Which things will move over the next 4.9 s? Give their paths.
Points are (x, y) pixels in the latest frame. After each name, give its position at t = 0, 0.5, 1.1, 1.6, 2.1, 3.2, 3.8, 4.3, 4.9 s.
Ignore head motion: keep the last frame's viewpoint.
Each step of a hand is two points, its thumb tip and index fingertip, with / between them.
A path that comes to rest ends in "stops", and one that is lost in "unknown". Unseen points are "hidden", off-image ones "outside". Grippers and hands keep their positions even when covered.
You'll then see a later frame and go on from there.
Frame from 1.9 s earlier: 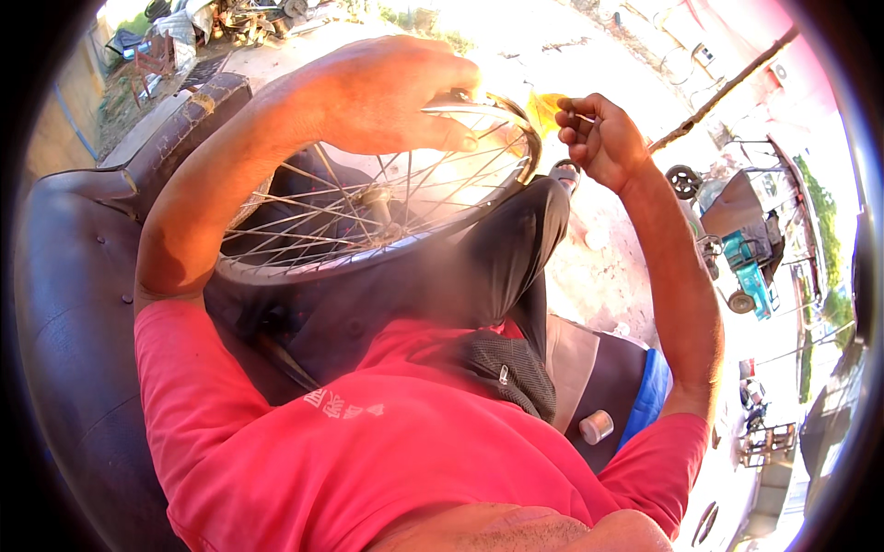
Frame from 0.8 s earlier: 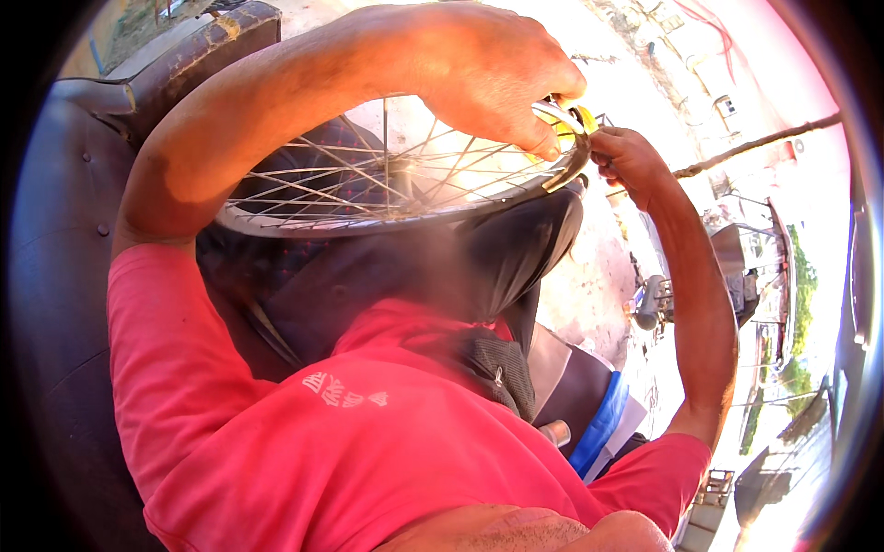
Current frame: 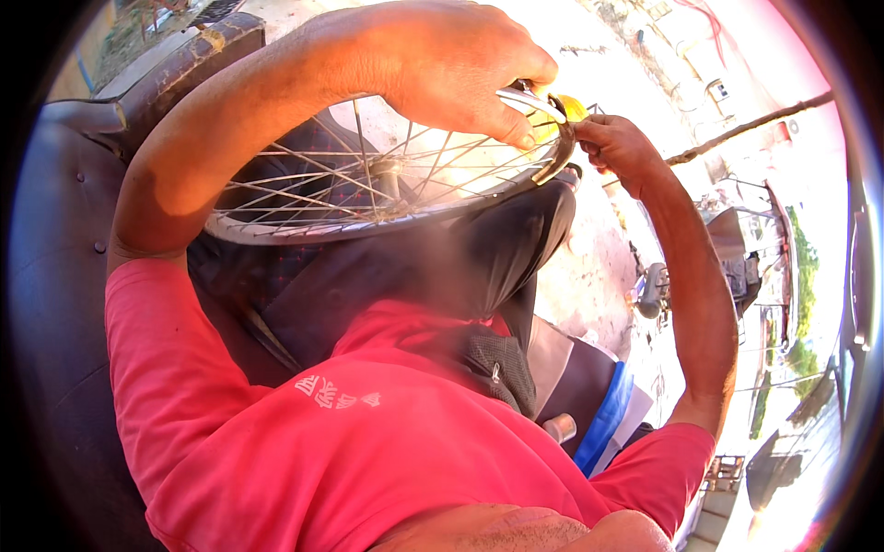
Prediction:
left hand: (524, 125)/(506, 88) (527, 130)/(509, 91) (524, 128)/(508, 88) (522, 125)/(515, 84) (508, 133)/(531, 85) (511, 136)/(532, 89) stops
right hand: (573, 125)/(581, 139) (572, 127)/(581, 139) (573, 126)/(580, 139) (578, 143)/(564, 138) (569, 127)/(580, 138) stops

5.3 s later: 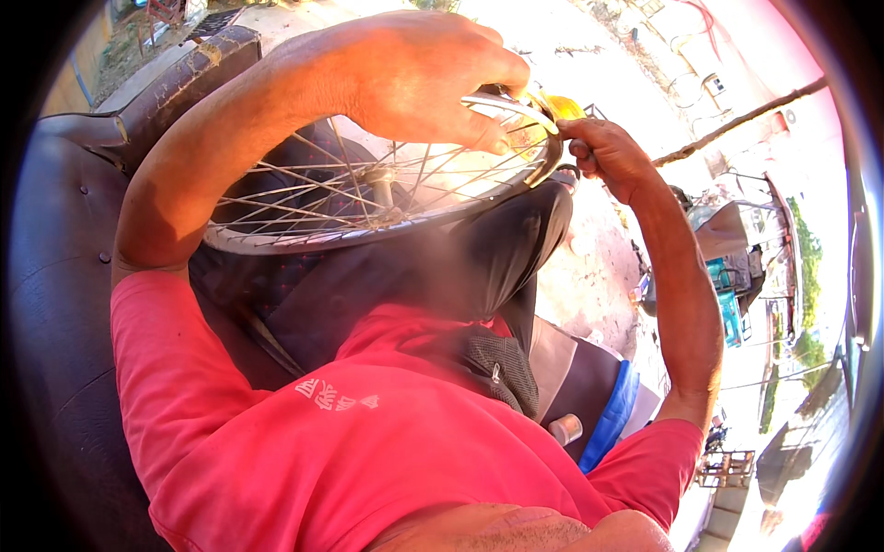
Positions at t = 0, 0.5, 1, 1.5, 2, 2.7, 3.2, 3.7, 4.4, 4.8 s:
left hand: (493, 142)/(513, 93) (490, 141)/(508, 93) (483, 140)/(502, 92) (482, 140)/(504, 93) (477, 136)/(507, 91) (478, 139)/(507, 95) (475, 136)/(505, 93) (470, 134)/(502, 92) stops

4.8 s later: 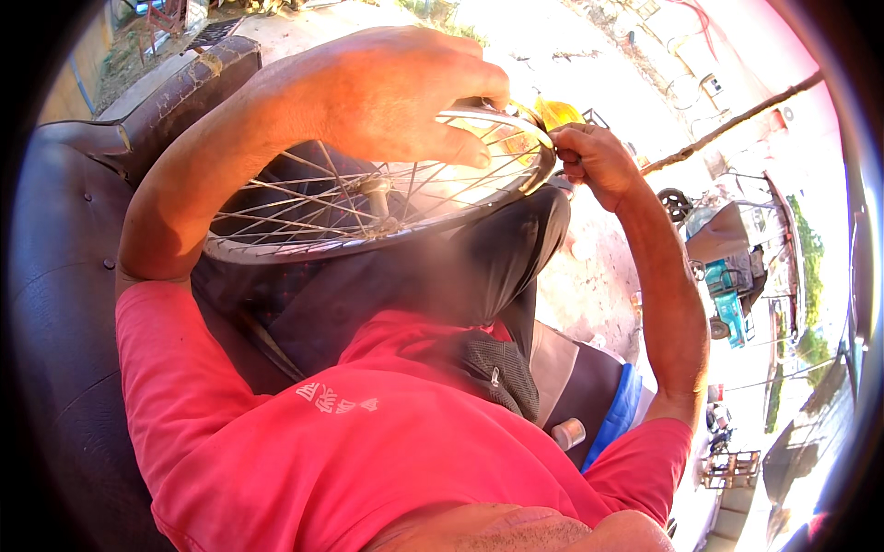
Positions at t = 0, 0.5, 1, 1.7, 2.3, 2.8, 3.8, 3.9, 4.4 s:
right hand: (554, 135)/(556, 144) (595, 144)/(587, 150) (553, 143)/(558, 158) stops

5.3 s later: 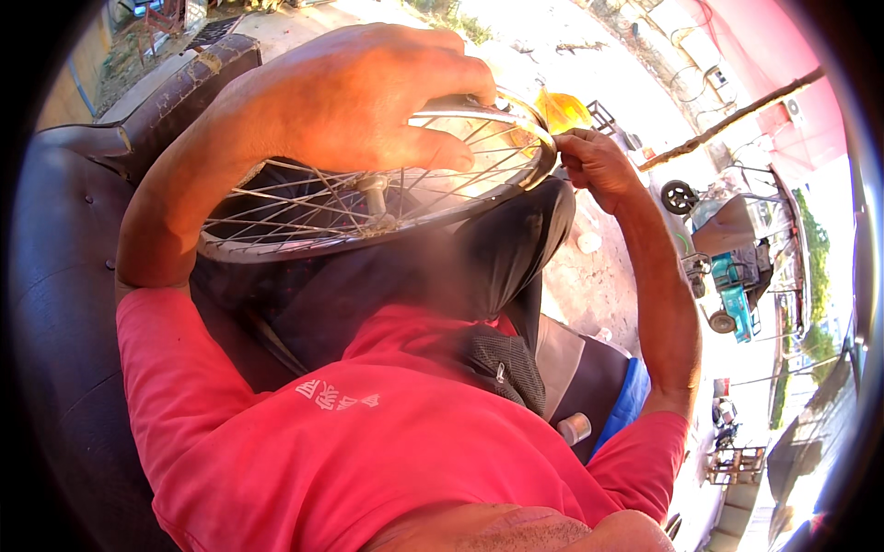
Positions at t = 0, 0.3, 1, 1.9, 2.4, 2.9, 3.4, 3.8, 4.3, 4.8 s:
spoked metal bicycle wheel: (372, 184) (372, 182) (373, 183) (372, 184) (370, 183) (367, 188) (427, 199) (437, 211) (417, 196) (324, 184)
small metal spoke tool: hidden hidden hidden hidden hidden (590, 251) (533, 374) (524, 382) hidden hidden
left hand: (443, 148)/(485, 96) (441, 147)/(487, 95) (439, 150)/(483, 96) (435, 149)/(480, 97) (435, 148)/(478, 95) (419, 157)/(462, 98) (373, 130)/(415, 79) (395, 138)/(431, 84) (435, 93)/(478, 32) (478, 34)/outside
right hand: (556, 137)/(558, 148) (555, 138)/(559, 148) (556, 135)/(564, 148) (555, 135)/(556, 146) (558, 135)/(554, 138) (600, 252)/(588, 246) (532, 373)/(531, 372) (521, 379)/(525, 377) (550, 356)/(555, 349) (523, 108)/(523, 102)

